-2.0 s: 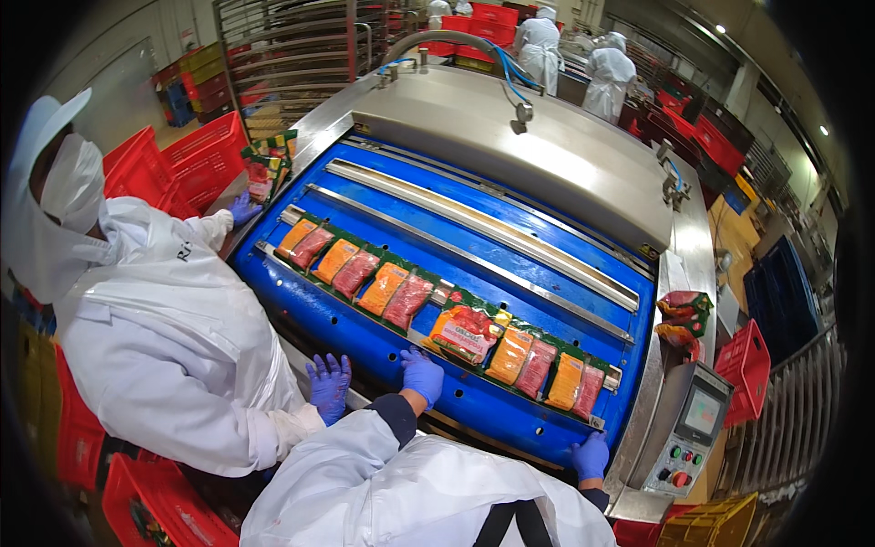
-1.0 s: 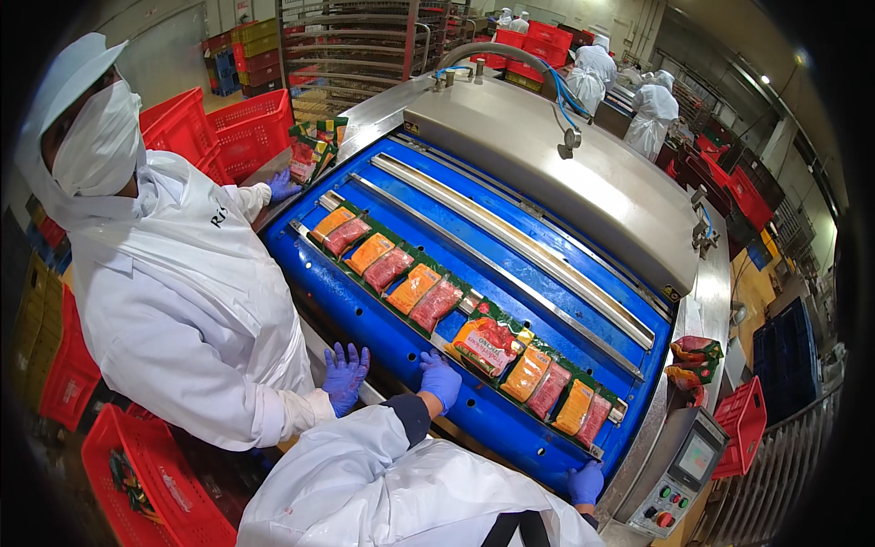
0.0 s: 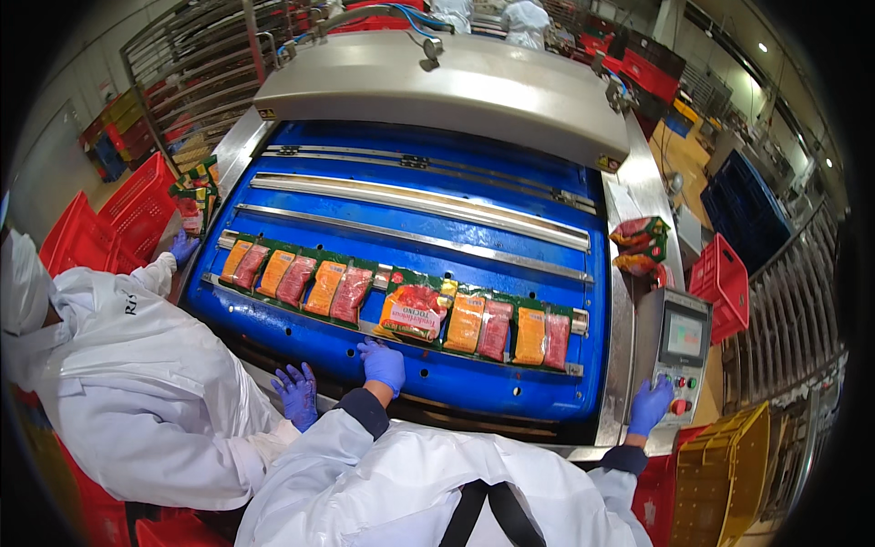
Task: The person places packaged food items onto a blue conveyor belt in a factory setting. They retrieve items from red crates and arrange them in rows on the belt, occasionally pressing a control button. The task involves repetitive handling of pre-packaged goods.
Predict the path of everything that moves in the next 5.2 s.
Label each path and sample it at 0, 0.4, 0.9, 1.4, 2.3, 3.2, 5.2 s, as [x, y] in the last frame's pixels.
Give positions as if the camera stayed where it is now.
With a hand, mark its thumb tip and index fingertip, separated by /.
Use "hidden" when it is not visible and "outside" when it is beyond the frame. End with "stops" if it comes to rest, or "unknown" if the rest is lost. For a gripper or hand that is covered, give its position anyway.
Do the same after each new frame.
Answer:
left hand: [391, 362]/[380, 344] [389, 363]/[378, 345] [390, 366]/[376, 347] [418, 440]/[407, 415] outside outside outside
right hand: [642, 384]/[656, 380] [649, 382]/[675, 374] [650, 387]/[676, 365] [575, 468]/[594, 451] outside outside outside

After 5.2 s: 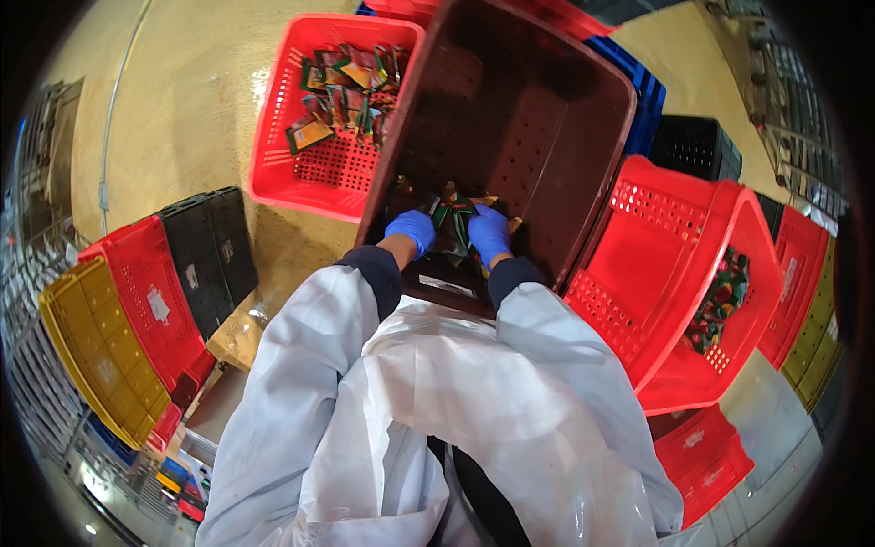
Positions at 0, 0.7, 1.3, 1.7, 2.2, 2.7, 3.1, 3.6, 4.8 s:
bunch of red and green food pouches: [451, 222] [250, 423] outside outside hidden hidden hidden hidden hidden
red and green tocino pouch: hidden hidden hidden hidden [346, 535] [345, 530] [347, 533] [344, 538] [334, 522]
left hand: [426, 232]/[423, 233] [306, 433]/[307, 423] outside outside [349, 534]/[354, 536] [353, 527]/[358, 528] [357, 533]/[358, 532] [355, 539]/[356, 539] [331, 521]/[333, 522]
right hand: [475, 217]/[473, 206] [244, 414]/[230, 399] outside outside [338, 530]/[335, 526] [333, 531]/[331, 532] [335, 537]/[330, 537] [321, 536]/[323, 538] [316, 531]/[314, 531]

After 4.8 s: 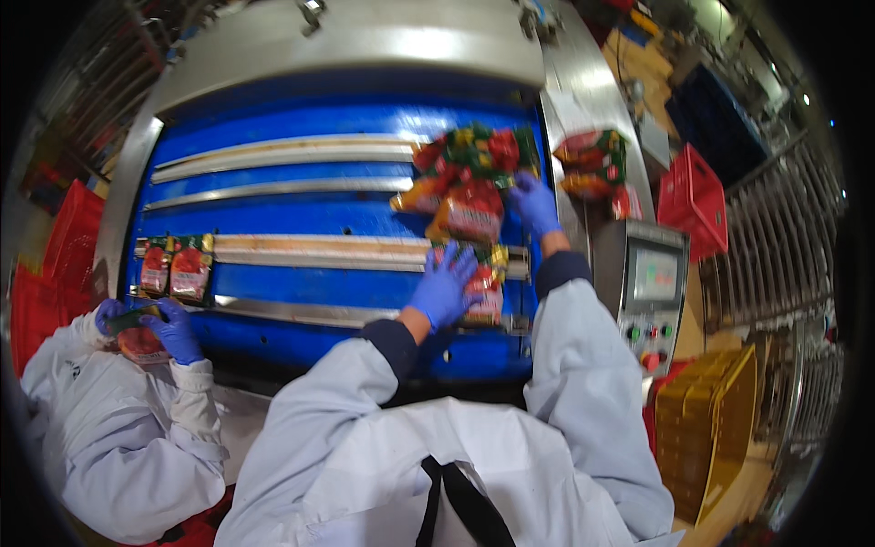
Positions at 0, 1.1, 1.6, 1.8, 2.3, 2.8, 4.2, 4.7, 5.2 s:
red and green tocino pouch: [469, 209] [385, 288] [388, 305] [396, 280] stops
red and green tocino pouch: [427, 189] [427, 189] [427, 189] [427, 189] [432, 191] [365, 214] [323, 276] [302, 265] [302, 265]
red and green tocino pouch: [509, 150] [509, 150] [509, 150] [509, 150] [509, 150] [509, 150] [509, 150] [498, 156] [546, 177]
left hand: [481, 297]/[475, 261] [359, 269]/[354, 260] [360, 263]/[354, 255] [367, 250]/[361, 246] [425, 284]/[412, 250] [385, 264]/[369, 234] [348, 263]/[339, 232] [404, 175]/[391, 149] [415, 150]/[413, 147]
right hand: [512, 187]/[515, 177] [433, 261]/[425, 254] [439, 261]/[438, 255] [437, 240]/[434, 238] [461, 204]/[466, 200] [392, 198]/[395, 180] [363, 234]/[363, 230] [523, 174]/[541, 168] [558, 153]/[558, 150]

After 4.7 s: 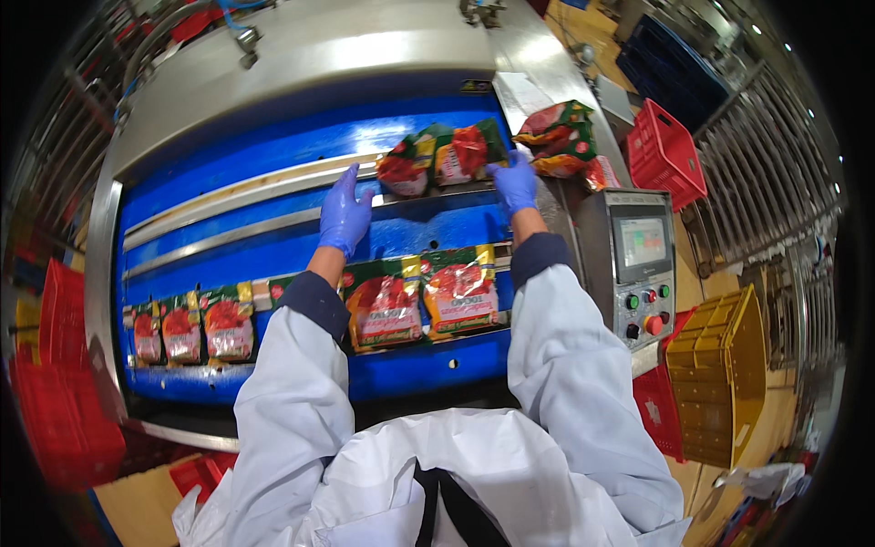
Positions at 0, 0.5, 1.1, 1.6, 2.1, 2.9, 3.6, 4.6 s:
red and green tocino pouch: [468, 153] [520, 167] [582, 234] stops
red and green tocino pouch: [407, 164] [424, 159] [547, 271] [591, 292] [592, 291] [591, 292] [569, 302] [449, 307]
left hand: [376, 192]/[358, 167] [382, 163]/[380, 160] [513, 230]/[521, 230] [559, 276]/[553, 258] [472, 384]/[461, 351] [436, 326]/[430, 305] [483, 367]/[478, 340] [423, 299]/[417, 284]
right hand: [496, 166]/[513, 156] [529, 140]/[529, 138] [608, 245]/[610, 243] [634, 309]/[641, 298] [630, 316]/[634, 307] [614, 305]/[619, 296] [581, 305]/[585, 297] [490, 303]/[484, 283]

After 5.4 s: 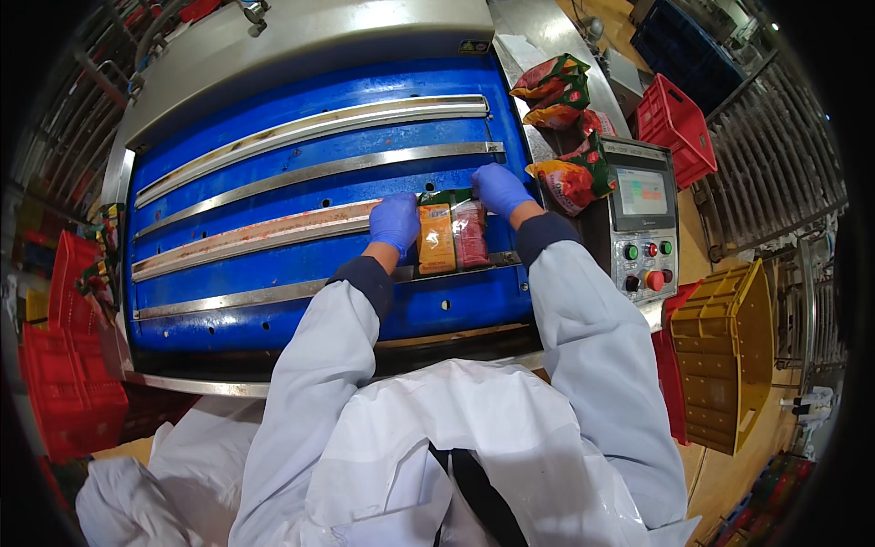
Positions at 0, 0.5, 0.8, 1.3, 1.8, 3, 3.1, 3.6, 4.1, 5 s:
red and green tocino pouch: [571, 178] [571, 178] [572, 178] [442, 205] [361, 237] [377, 240] [378, 242] [376, 240] [373, 248] [373, 248]
red and green tocino pouch: [555, 115] [555, 115] [555, 115] [555, 115] [555, 115] [555, 115] [555, 115] [555, 115] [556, 116] [465, 151]
left hand: [414, 210]/[411, 209] [479, 247]/[460, 203] [476, 249]/[457, 204] [426, 233]/[408, 193] [367, 267]/[351, 225] [340, 206]/[339, 200] [341, 205]/[339, 193] [389, 235]/[376, 207] [339, 232]/[320, 209] [437, 184]/[422, 154]
right hand: [480, 191]/[476, 187] [487, 187]/[492, 179] [592, 191]/[608, 179] [456, 196]/[451, 183] [396, 230]/[383, 219] [407, 197]/[408, 194] [407, 198]/[409, 191] [408, 216]/[406, 210] [577, 98]/[583, 100] [463, 116]/[465, 113]

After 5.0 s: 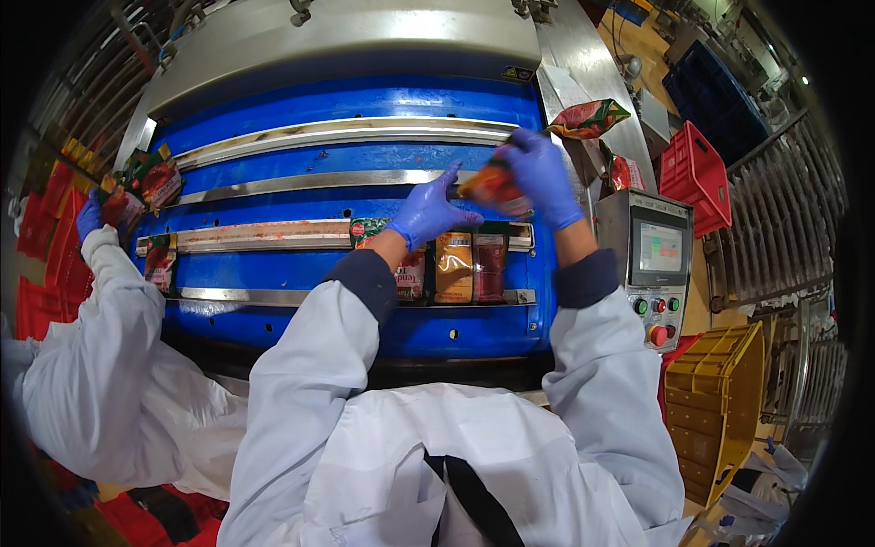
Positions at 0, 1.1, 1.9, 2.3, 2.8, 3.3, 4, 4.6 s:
red and green tocino pouch: [500, 185] [436, 187] [326, 259] [320, 258] [325, 261] [306, 256] stops
red and green tocino pouch: [588, 119] [588, 119] [588, 119] [588, 119] [590, 123] [407, 168] [402, 182] [389, 195]
left hand: [467, 213]/[456, 180] [414, 174]/[409, 160] [298, 227]/[288, 230] [350, 255]/[341, 223] [341, 243]/[330, 211] [407, 182]/[404, 169] [368, 179]/[363, 168] [358, 196]/[356, 191]
right hand: [505, 150]/[507, 146] [469, 169]/[468, 159] [359, 222]/[363, 220] [361, 219]/[363, 215] [587, 120]/[589, 123] [378, 191]/[378, 169] [437, 159]/[436, 151] [430, 175]/[426, 169]

